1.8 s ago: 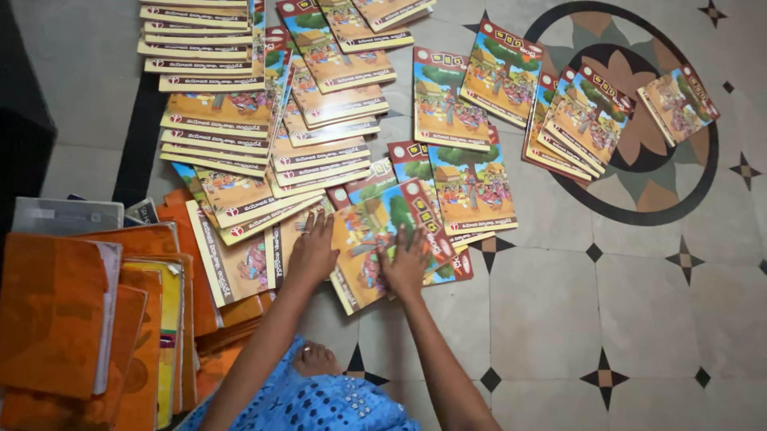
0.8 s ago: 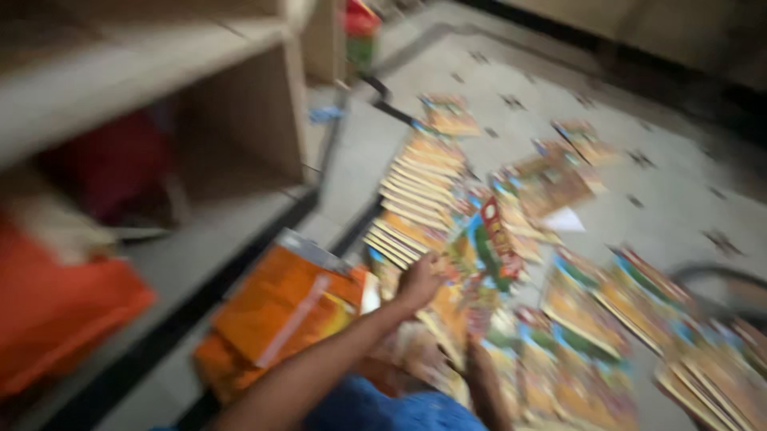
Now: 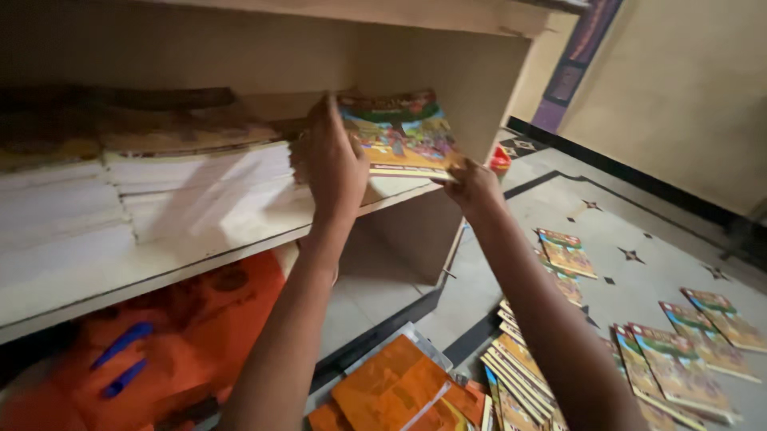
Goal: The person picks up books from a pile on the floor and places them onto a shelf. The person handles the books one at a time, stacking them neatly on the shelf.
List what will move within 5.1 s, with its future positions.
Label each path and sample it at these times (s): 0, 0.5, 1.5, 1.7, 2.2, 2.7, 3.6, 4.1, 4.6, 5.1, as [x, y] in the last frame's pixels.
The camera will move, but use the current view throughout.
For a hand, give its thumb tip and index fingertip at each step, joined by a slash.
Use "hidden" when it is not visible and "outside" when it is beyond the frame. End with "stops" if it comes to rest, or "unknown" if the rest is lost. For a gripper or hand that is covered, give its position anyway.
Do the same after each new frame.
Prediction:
illustrated textbook bunch: [398, 134] [331, 143] [326, 146] [326, 146] [324, 146] [310, 149] stops
left hand: [354, 142]/[335, 106] [336, 179]/[337, 173] [333, 180]/[333, 180] [333, 180]/[333, 180] [331, 183]/[332, 184] [361, 189]/[355, 171] outside outside outside outside
right hand: [457, 164]/[455, 159] [395, 147]/[395, 146] [390, 159]/[394, 159] [391, 159]/[395, 159] [391, 158]/[393, 159] [465, 208]/[460, 193] outside outside outside outside

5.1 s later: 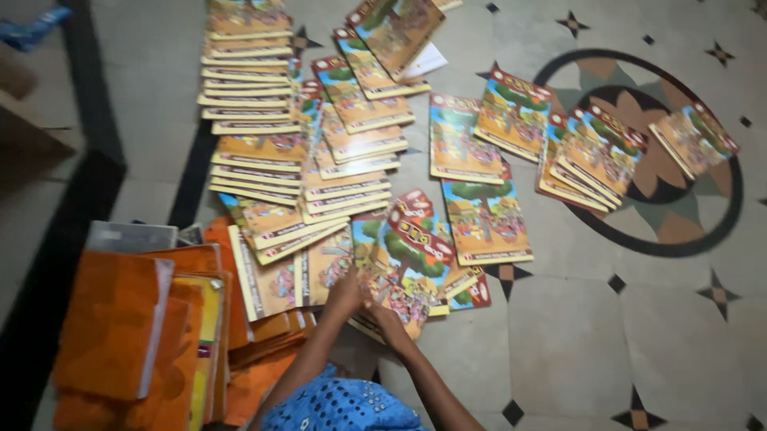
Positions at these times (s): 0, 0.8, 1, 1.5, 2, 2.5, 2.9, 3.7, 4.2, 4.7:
illustrated textbook bunch: [405, 271] [123, 146] outside hidden hidden hidden hidden hidden hidden hidden
left hand: [367, 287]/[358, 272] [95, 178]/[99, 159] outside unknown
right hand: [371, 303]/[364, 300] [316, 231]/[311, 210] [67, 181]/[64, 106] outside outside outside outside outside outside outside

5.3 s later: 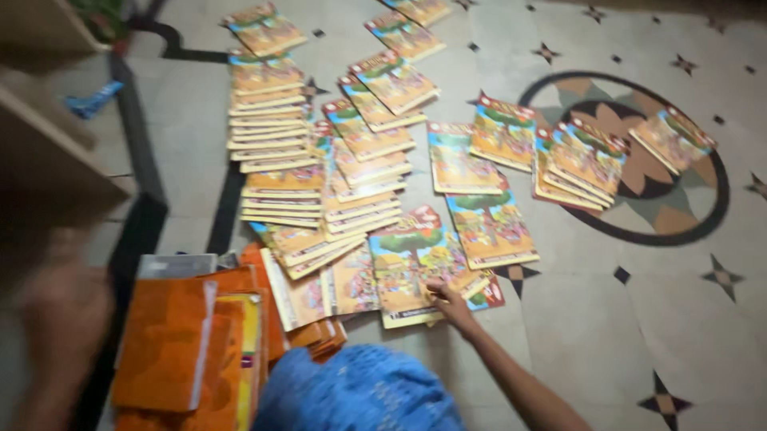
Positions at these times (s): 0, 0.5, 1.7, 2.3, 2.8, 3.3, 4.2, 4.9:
illustrated textbook bunch: [413, 271] [413, 263] [404, 240] outside outside outside outside outside
left hand: [113, 256]/[98, 236] [373, 269]/[359, 261] [379, 278]/[366, 235] outside outside outside outside outside
right hand: [428, 291]/[426, 276] [430, 270]/[451, 256] [448, 277]/[443, 269] [190, 139]/[171, 102] outside outside outside outside

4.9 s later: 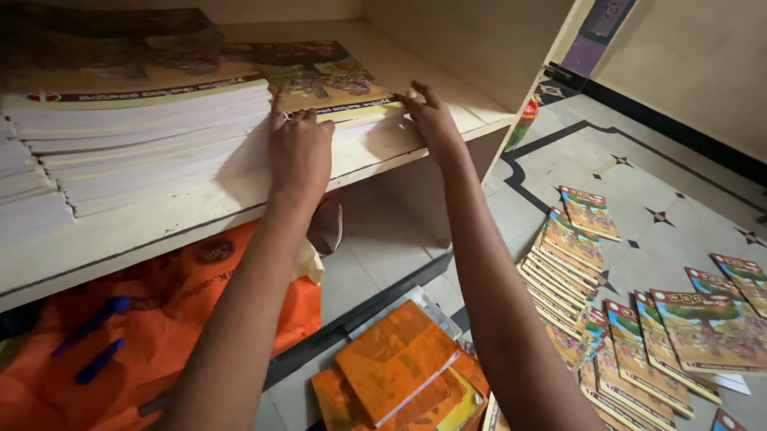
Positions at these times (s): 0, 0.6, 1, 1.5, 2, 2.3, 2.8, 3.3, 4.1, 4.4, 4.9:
left hand: [325, 125]/[328, 131] [315, 123]/[325, 134] [313, 126]/[317, 135] [315, 129]/[320, 135] [314, 125]/[318, 136] [312, 130]/[322, 127] [305, 125]/[320, 125] [314, 125]/[324, 117] [538, 357]/[550, 337] outside/[588, 405] outside
right hand: [412, 92]/[411, 83] [396, 100]/[391, 93] [394, 100]/[391, 90] [398, 97]/[395, 90] [399, 98]/[395, 93] [399, 99]/[396, 94] [395, 102]/[391, 95] [422, 123]/[424, 100] outside outside outside

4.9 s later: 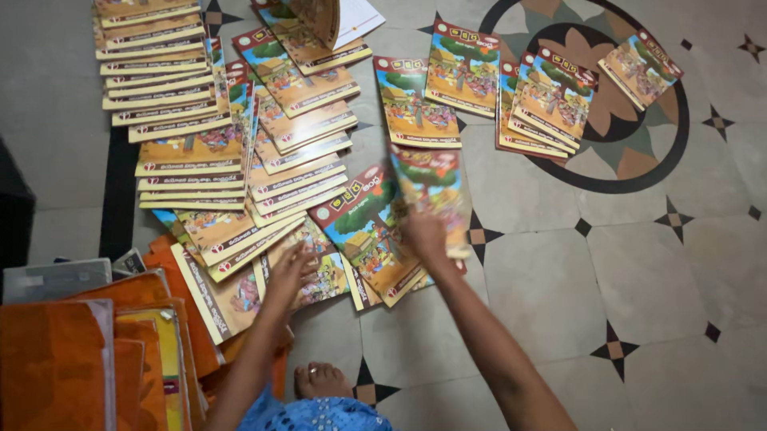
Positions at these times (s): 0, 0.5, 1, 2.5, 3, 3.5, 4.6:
illustrated textbook: [431, 201] [358, 229] [343, 234] hidden hidden hidden hidden
left hand: [305, 251]/[306, 241] [332, 270]/[326, 258] [334, 274]/[330, 238] unknown
right hand: [406, 221]/[412, 209] [346, 273]/[340, 262] [391, 265]/[395, 251] unknown

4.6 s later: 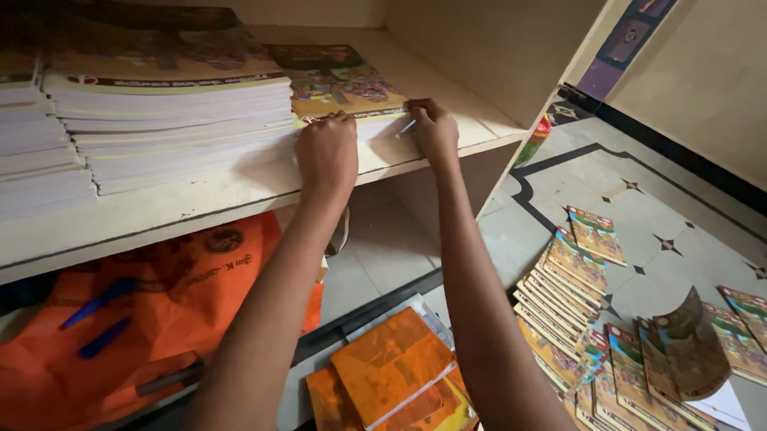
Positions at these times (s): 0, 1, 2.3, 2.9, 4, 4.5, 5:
illustrated textbook: [333, 81] hidden hidden [369, 111] hidden hidden hidden
illustrated textbook bunch: outside outside outside outside [347, 84] [339, 77] [340, 78]
left hand: [338, 130]/[342, 134] [531, 294]/[531, 281] [553, 426]/[540, 401] outside/[655, 365] [384, 115]/[382, 97] [366, 122]/[358, 100] [368, 120]/[361, 99]
right hand: [418, 109]/[412, 104] outside outside outside [518, 172]/[506, 163] [558, 175]/[547, 167] [573, 176]/[561, 168]

